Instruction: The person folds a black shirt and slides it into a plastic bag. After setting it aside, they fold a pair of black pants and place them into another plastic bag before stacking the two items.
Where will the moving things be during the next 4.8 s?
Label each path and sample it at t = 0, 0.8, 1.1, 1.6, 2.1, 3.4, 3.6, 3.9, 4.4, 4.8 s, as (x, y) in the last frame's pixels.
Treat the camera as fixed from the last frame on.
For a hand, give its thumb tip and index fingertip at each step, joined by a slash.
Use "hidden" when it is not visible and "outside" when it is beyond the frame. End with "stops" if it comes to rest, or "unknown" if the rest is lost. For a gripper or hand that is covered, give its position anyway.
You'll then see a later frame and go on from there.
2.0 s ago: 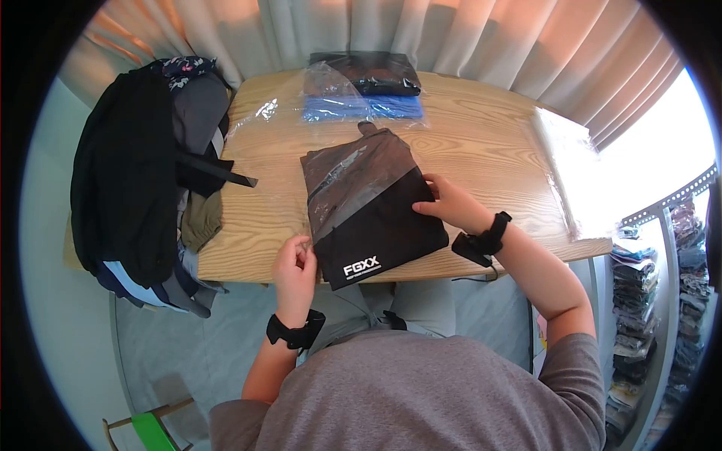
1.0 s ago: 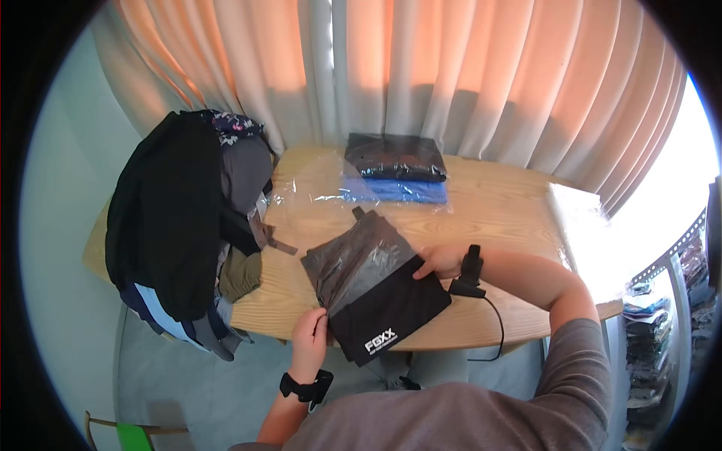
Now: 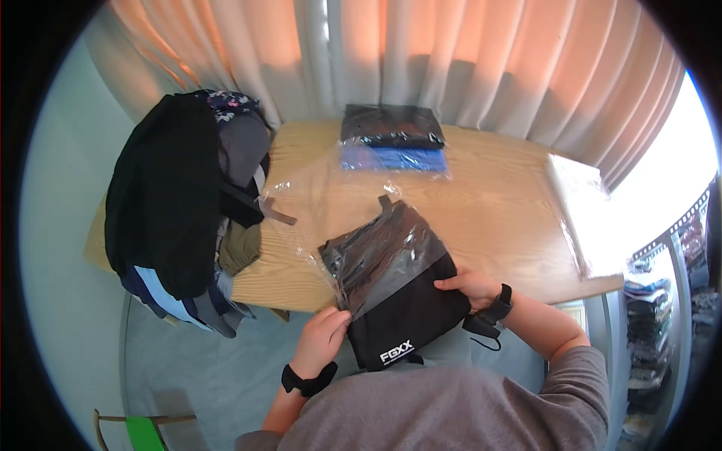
folded black garment with white FGXX logo: (393, 284) (447, 260) (453, 260) (460, 267) (455, 248) (452, 239) (451, 243) (485, 266) (489, 263) (495, 244)
clear plastic bag: (354, 231) (440, 223) (444, 222) (445, 230) (447, 226) (446, 221) (444, 228) (481, 250) (490, 253) (500, 252)
left hand: (346, 322)/(347, 316) (392, 290)/(394, 282) (395, 294)/(397, 285) (400, 294)/(400, 285) (403, 289)/(403, 282) (406, 289)/(406, 286) (403, 295)/(402, 292) (431, 305)/(431, 301) (437, 303)/(437, 299) (473, 320)/(476, 315)
right hand: (436, 287)/(421, 272) (484, 273)/(477, 264) (489, 271)/(487, 260) (440, 318)/(423, 299) (430, 287)/(426, 260) (486, 248)/(482, 245) (480, 258)/(472, 259) (512, 286)/(504, 280) (509, 294)/(504, 286) (516, 270)/(511, 264)

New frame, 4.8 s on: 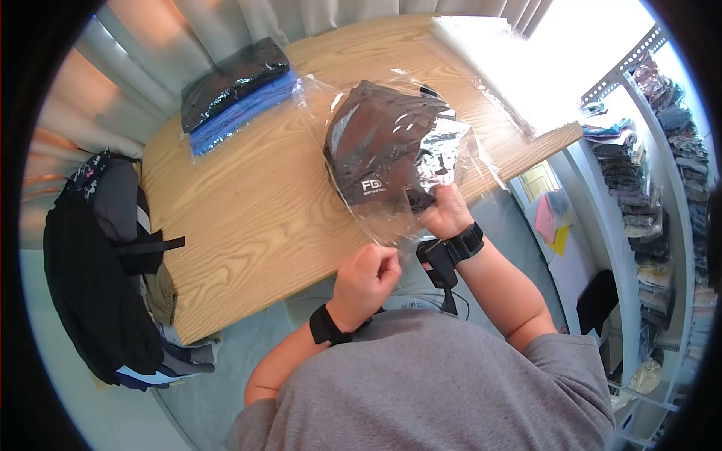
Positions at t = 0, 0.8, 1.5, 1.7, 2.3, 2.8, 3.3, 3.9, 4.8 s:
folded black garment with white FGXX logo: (386, 147) (393, 156) (403, 174) (396, 174) (399, 156) (394, 147) (393, 153) (410, 157) (433, 170)
clear plastic bag: (393, 156) (393, 170) (394, 180) (388, 183) (398, 166) (412, 174) (414, 184) (422, 179) (430, 166)
left hand: (394, 257)/(392, 253) (323, 93)/(308, 87) (314, 181)/(298, 195) (338, 241)/(319, 257) (331, 198)/(319, 211) (414, 260)/(402, 278) (356, 81)/(338, 90) (375, 86)/(366, 98) (354, 63)/(340, 70)
right hand: (430, 167)/(419, 161) (443, 153)/(435, 149) (462, 175)/(448, 169) (448, 181)/(430, 174) (444, 173)/(427, 161) (433, 158)/(423, 150) (449, 135)/(441, 139) (462, 131)/(453, 130) (498, 154)/(487, 149)

